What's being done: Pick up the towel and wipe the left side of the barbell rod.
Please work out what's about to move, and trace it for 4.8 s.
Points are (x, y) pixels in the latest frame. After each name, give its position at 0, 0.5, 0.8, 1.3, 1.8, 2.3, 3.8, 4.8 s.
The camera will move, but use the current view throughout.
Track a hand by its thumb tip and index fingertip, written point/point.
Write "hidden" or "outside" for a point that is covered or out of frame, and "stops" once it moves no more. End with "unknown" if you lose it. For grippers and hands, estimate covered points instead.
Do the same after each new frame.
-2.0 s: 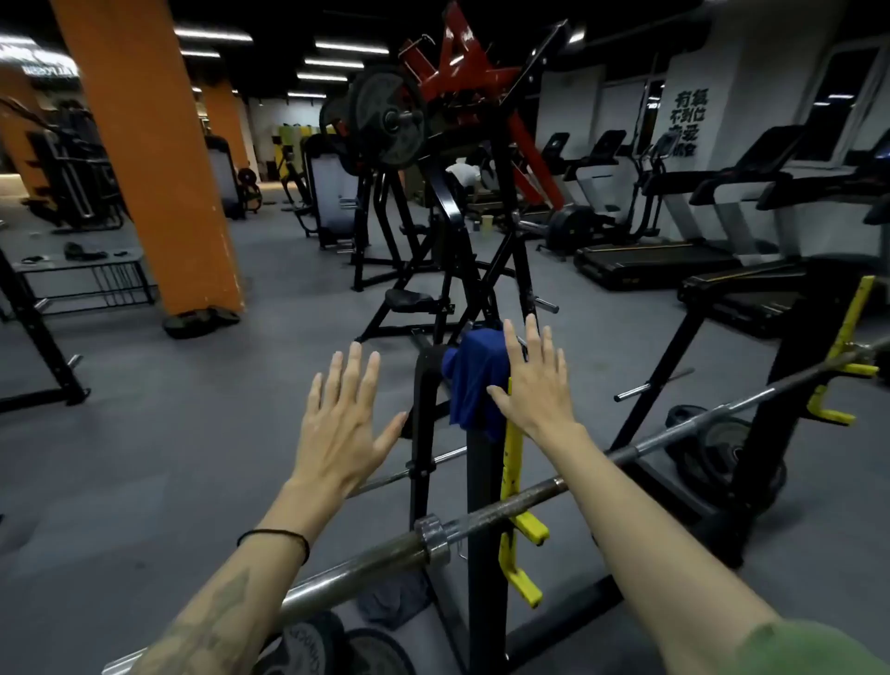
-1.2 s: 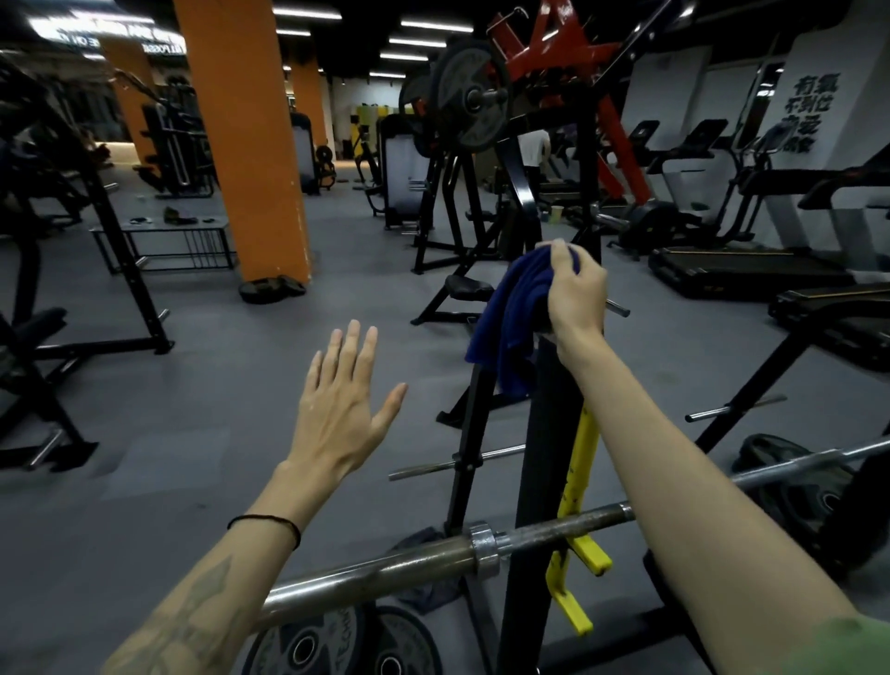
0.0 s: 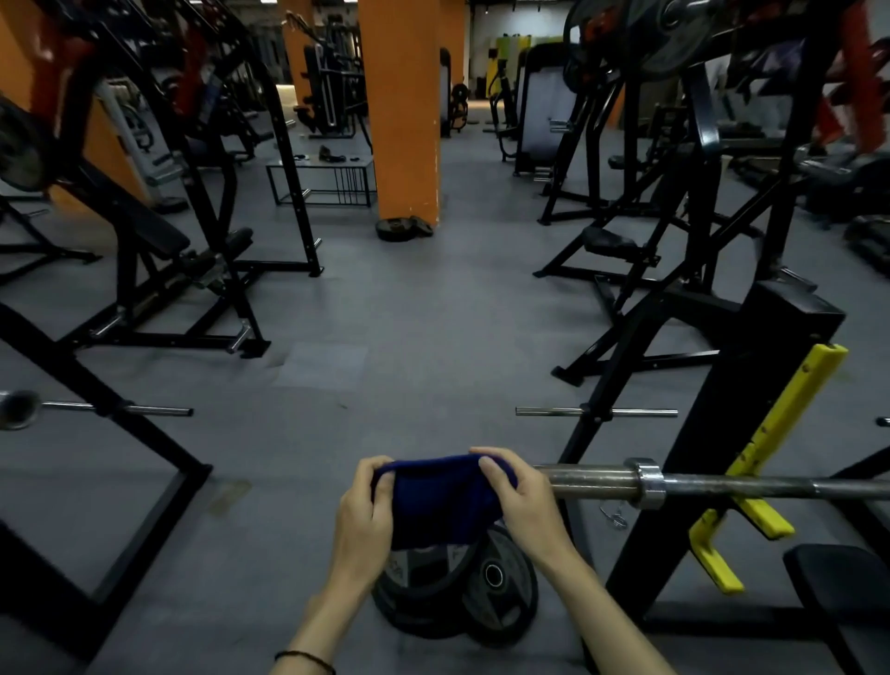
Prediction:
blue towel: (441, 497) (361, 468) (395, 458) (386, 478) (441, 468) (405, 469) (401, 480) (423, 485)
left hand: (385, 467)/(396, 469) (360, 436)/(367, 429) (405, 454)/(406, 458) (437, 498)/(415, 471) (523, 535)/(495, 471) (448, 496)/(429, 463) (467, 495)/(415, 452) (451, 509)/(413, 462)
right hand: (485, 458)/(471, 453) (507, 479)/(517, 446) (531, 472)/(538, 439) (551, 480)/(560, 445) (548, 489)/(565, 451) (602, 490)/(620, 456) (597, 490)/(619, 457) (593, 521)/(604, 462)

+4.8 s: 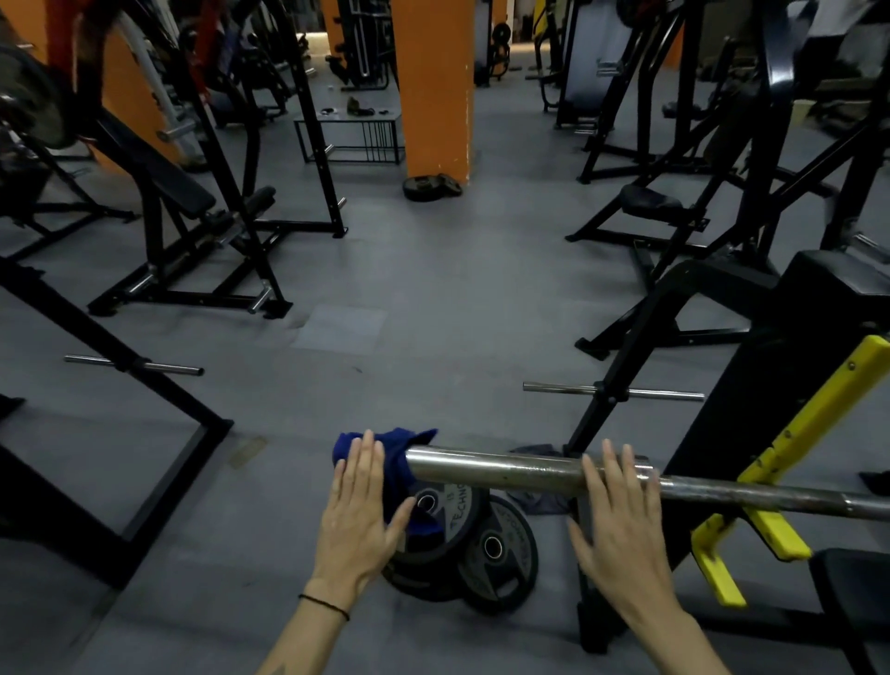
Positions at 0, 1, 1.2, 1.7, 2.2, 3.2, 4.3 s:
blue towel: (388, 466) (411, 463) (360, 453) (373, 453) (388, 467) (413, 464) (372, 459)
left hand: (411, 496)/(376, 443) (446, 498)/(424, 439) (384, 481)/(355, 432) (390, 483)/(364, 434) (404, 495)/(384, 439) (434, 491)/(410, 436) (429, 475)/(389, 426)
right hand: (570, 519)/(589, 456) (523, 498)/(530, 457) (522, 487)/(531, 455) (520, 478)/(527, 451) (541, 496)/(546, 455) (530, 489)/(547, 454) (528, 477)/(547, 453)

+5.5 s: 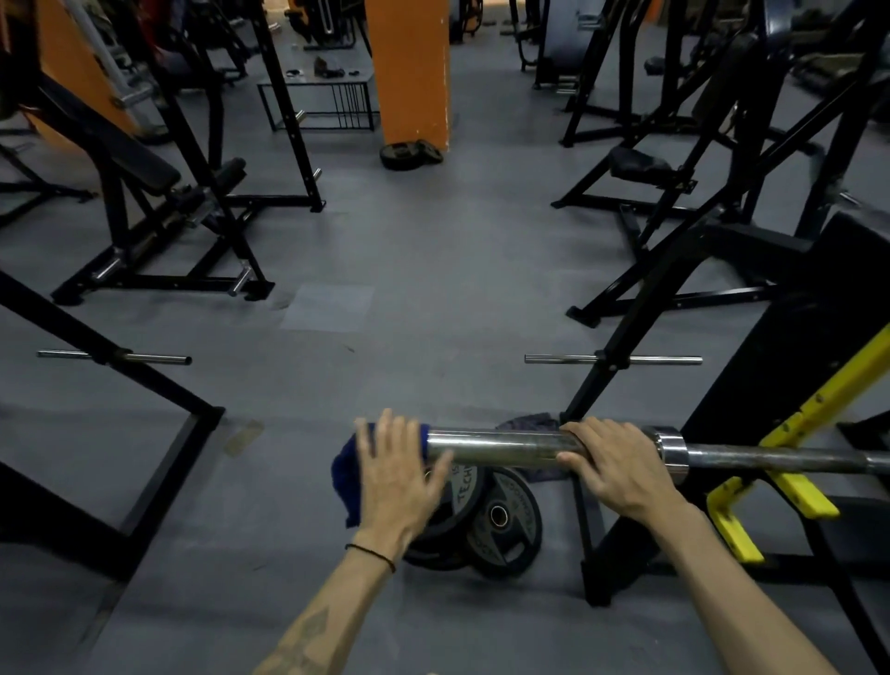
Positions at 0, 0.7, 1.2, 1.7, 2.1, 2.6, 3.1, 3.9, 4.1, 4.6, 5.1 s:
blue towel: (364, 466) (390, 457) (381, 463) (378, 454) (461, 454) (455, 456) (457, 463) (444, 451) (373, 458) (368, 450) (405, 448)
left hand: (448, 446)/(414, 429) (448, 449)/(430, 422) (420, 449)/(405, 421) (397, 447)/(380, 422) (463, 459)/(453, 422) (518, 471)/(507, 423) (566, 479)/(534, 425) (466, 471)/(439, 421) (464, 447)/(419, 422) (449, 457)/(403, 424) (464, 472)/(423, 423)
right hand: (561, 447)/(568, 431) (550, 466)/(570, 436) (552, 453)/(570, 438) (559, 439)/(564, 436) (562, 437)/(563, 432) (555, 443)/(560, 421) (561, 452)/(568, 432) (561, 476)/(570, 434) (564, 461)/(563, 432) (566, 449)/(571, 432) (566, 449)/(574, 432)

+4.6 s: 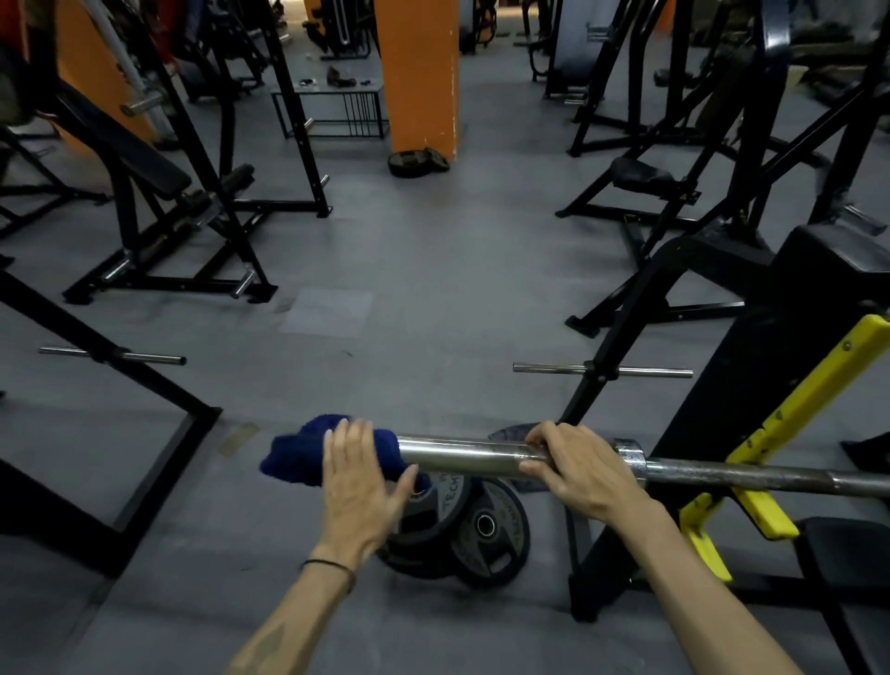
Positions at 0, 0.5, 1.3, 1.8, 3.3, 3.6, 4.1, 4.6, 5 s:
blue towel: (328, 454) (364, 453) (446, 484) (425, 486) (461, 475) (502, 464) (509, 461) (476, 452) (428, 500)
left hand: (408, 463)/(366, 430) (421, 479)/(385, 429) (550, 506)/(517, 441) (562, 497)/(516, 436) (443, 440)/(425, 436) (519, 456)/(503, 439) (543, 460)/(526, 440) (523, 448)/(504, 446) (413, 440)/(393, 435)
right hand: (521, 459)/(532, 442) (524, 459)/(535, 442) (521, 460)/(531, 447) (601, 511)/(594, 447) (615, 484)/(617, 437) (614, 480)/(609, 433) (612, 492)/(615, 434) (617, 474)/(618, 440) (614, 492)/(620, 439)

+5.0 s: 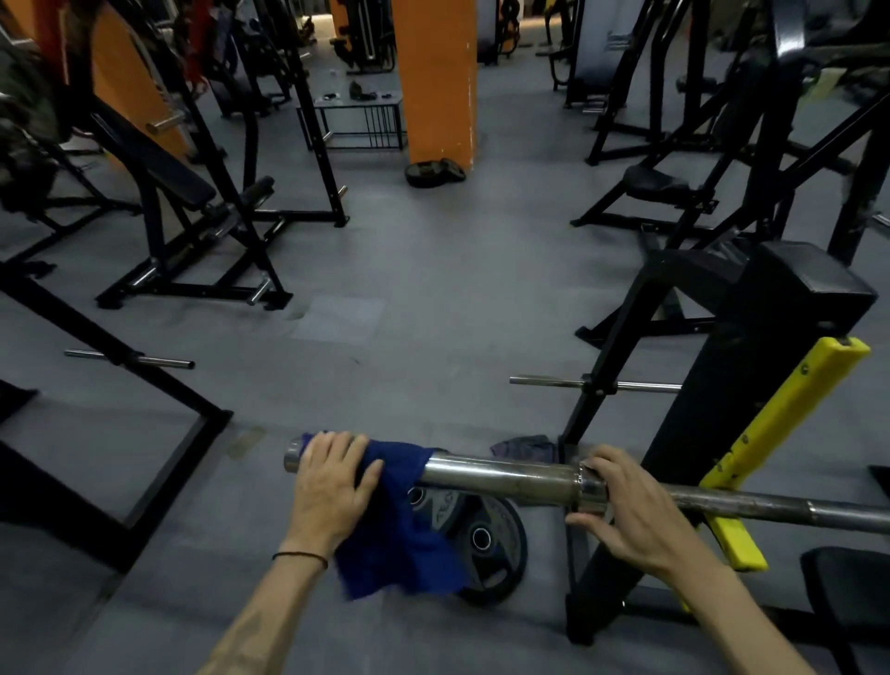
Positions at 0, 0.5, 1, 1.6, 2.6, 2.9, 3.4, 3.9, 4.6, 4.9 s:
blue towel: (387, 512) (459, 509) (514, 495) (527, 486) (415, 471) (534, 494) (475, 490) (407, 483) (512, 498) (457, 474)
left hand: (374, 451)/(359, 445) (428, 458)/(415, 449) (508, 469)/(494, 459) (547, 473)/(532, 462) (402, 442)/(396, 457) (535, 473)/(519, 461) (509, 462)/(502, 466) (451, 453)/(448, 462) (547, 474)/(539, 464) (433, 460)/(420, 448)
right hand: (569, 512)/(583, 457) (571, 516)/(581, 454) (577, 495)/(580, 449) (577, 500)/(579, 448) (582, 510)/(584, 456) (580, 517)/(582, 453) (590, 481)/(586, 440) (585, 507)/(586, 455) (589, 498)/(587, 453) (584, 519)/(588, 457)

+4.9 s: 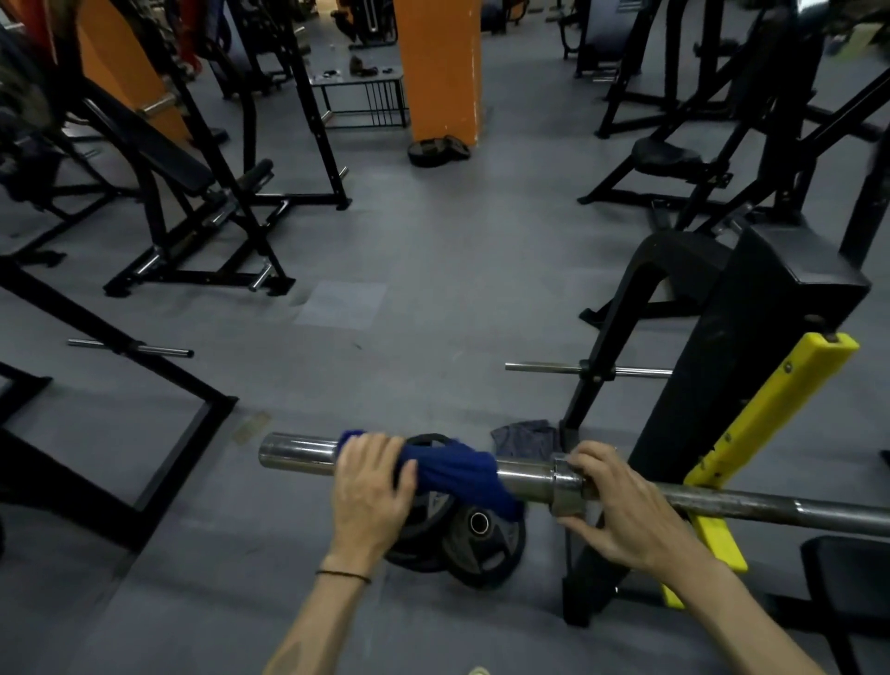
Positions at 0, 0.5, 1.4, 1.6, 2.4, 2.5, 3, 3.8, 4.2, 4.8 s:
blue towel: (431, 470) (506, 478) (467, 491) (503, 471) (503, 475) (506, 470) (509, 490) (500, 474) (494, 494) (466, 500)
left hand: (406, 456)/(395, 444) (511, 475)/(502, 451) (452, 449)/(450, 454) (546, 472)/(547, 456) (533, 484)/(529, 452) (532, 503)/(531, 457) (541, 473)/(537, 458) (549, 464)/(542, 455) (493, 451)/(484, 448) (535, 465)/(529, 455)
right hand: (558, 518)/(565, 454) (555, 507)/(560, 445) (565, 527)/(566, 458) (569, 525)/(569, 456) (565, 503)/(566, 446) (569, 496)/(568, 435) (570, 494)/(575, 427) (647, 517)/(634, 479) (786, 522)/(779, 488) (776, 525)/(773, 481)

